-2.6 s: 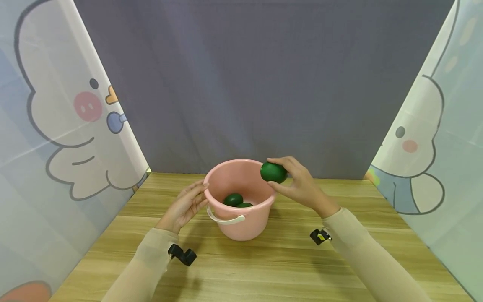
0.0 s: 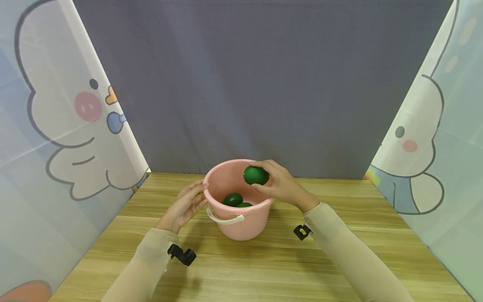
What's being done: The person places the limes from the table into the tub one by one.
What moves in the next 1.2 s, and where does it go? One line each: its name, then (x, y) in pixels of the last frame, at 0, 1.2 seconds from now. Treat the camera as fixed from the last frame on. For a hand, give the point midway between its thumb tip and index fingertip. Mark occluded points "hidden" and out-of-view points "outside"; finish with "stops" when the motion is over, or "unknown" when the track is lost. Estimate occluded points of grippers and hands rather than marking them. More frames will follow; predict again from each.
green lime: (256, 175) (255, 196)

